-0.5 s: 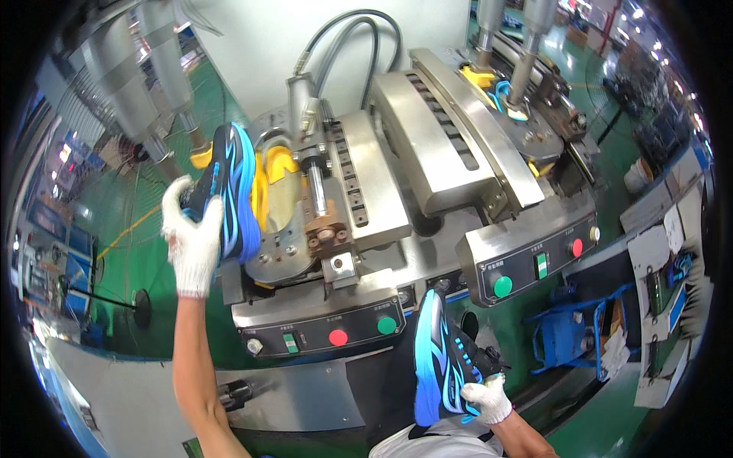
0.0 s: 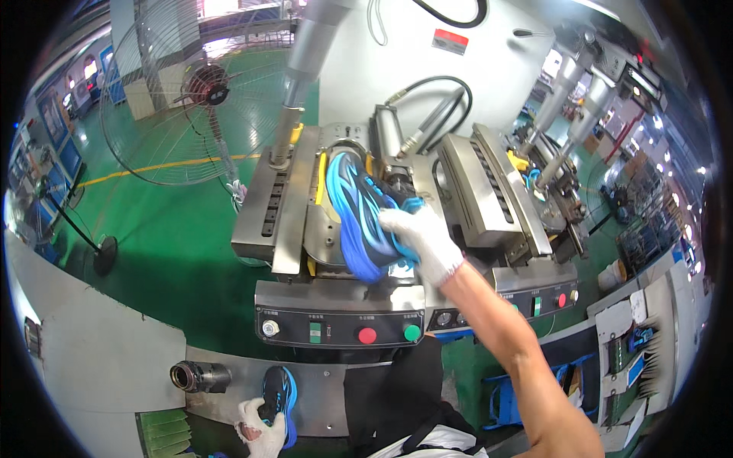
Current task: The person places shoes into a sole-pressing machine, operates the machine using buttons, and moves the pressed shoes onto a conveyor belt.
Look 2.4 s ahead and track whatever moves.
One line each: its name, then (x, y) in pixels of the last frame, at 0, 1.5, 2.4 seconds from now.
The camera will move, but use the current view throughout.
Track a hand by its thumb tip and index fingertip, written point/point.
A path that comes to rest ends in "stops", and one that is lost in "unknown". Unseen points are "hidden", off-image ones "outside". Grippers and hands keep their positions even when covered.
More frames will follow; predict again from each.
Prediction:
black and blue sneaker: (278, 403) (362, 403) (629, 352)
black and blue sneaker: (366, 218) (382, 198) hidden
left hand: (280, 415)/(264, 403) (356, 407)/(347, 394) (498, 421)/(513, 402)
right hand: (382, 217)/(375, 210) (406, 414)/(424, 369) (622, 348)/(626, 364)

